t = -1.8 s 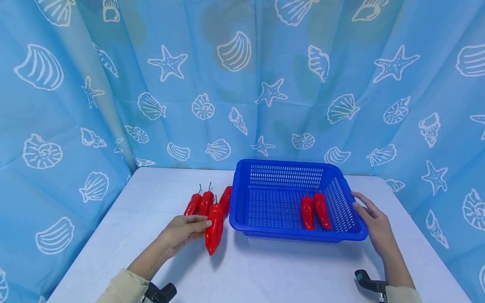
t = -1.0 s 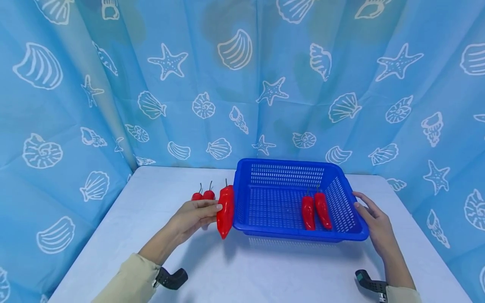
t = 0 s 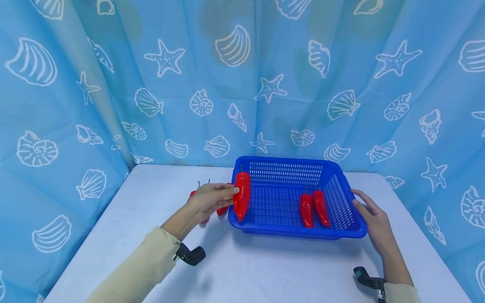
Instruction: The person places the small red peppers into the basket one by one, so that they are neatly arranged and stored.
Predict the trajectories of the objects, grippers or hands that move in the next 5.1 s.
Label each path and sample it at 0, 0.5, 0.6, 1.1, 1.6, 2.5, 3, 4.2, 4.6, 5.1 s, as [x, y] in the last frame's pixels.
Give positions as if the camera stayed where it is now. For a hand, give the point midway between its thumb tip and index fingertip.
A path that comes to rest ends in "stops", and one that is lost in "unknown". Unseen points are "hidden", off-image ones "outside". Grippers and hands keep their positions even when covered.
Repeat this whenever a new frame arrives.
small red pepper: [242, 196] [249, 193] [252, 193] [263, 193] [274, 193] [287, 196] [287, 197] [287, 210] stops
left hand: [240, 186] [248, 184] [250, 183] [261, 184] [272, 185] [287, 187] [289, 189] [287, 205] [284, 199] [274, 193]

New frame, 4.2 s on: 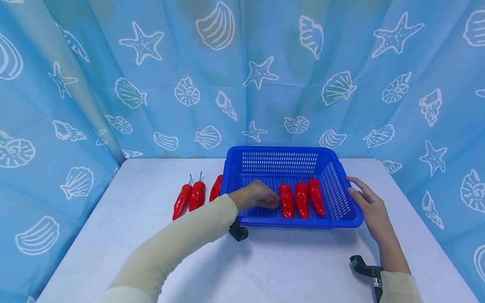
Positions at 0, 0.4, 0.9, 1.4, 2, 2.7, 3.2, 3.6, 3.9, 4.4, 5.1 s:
left hand: [281, 197] [277, 191] [267, 185] [248, 181] [223, 177] [193, 184] [181, 190] [178, 193] [181, 195] [186, 199] [185, 195]

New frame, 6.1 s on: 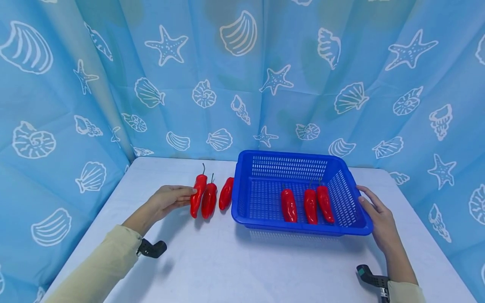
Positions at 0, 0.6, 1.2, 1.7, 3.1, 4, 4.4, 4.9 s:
small red pepper: [198, 195] [203, 189] [208, 186] [213, 185] [232, 184] [248, 183] [254, 186] [264, 185]
left hand: [201, 187] [205, 182] [210, 180] [215, 178] [234, 178] [247, 177] [253, 178] [263, 179]

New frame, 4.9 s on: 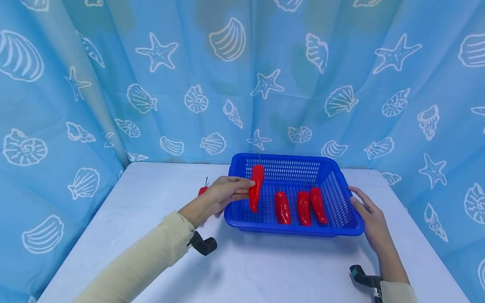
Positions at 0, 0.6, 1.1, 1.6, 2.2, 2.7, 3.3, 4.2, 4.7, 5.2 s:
small red pepper: [255, 188] [264, 193] [270, 196] [277, 197] [286, 202] [291, 205] stops
left hand: [256, 181] [264, 186] [271, 189] [278, 190] [285, 194] [287, 196] [279, 191] [255, 182] [236, 177] [215, 182]

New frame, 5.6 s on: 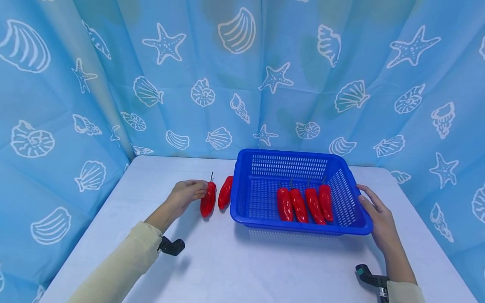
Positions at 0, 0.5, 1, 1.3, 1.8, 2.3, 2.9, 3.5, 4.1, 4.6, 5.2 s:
small red pepper: [208, 200] [208, 200] [208, 198] [209, 199] [206, 192] [209, 186] [217, 183] [228, 182] [245, 180] [258, 184] [271, 188]
left hand: [211, 182] [205, 190] [208, 195] [209, 195] [207, 190] [208, 184] [216, 180] [228, 178] [242, 178] [255, 180] [268, 184]

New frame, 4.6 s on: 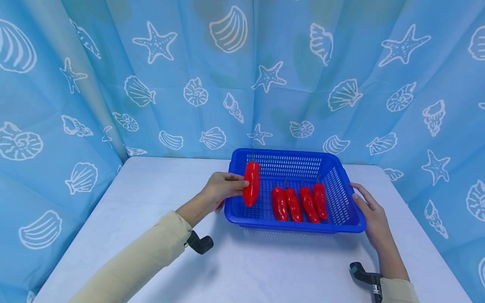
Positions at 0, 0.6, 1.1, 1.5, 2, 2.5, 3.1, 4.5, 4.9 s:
small red pepper: [252, 183] [265, 188] [267, 193] [267, 200] stops
left hand: [250, 180] [262, 184] [264, 189] [267, 191] [254, 171] [226, 166] [220, 170] [222, 189] [222, 190]

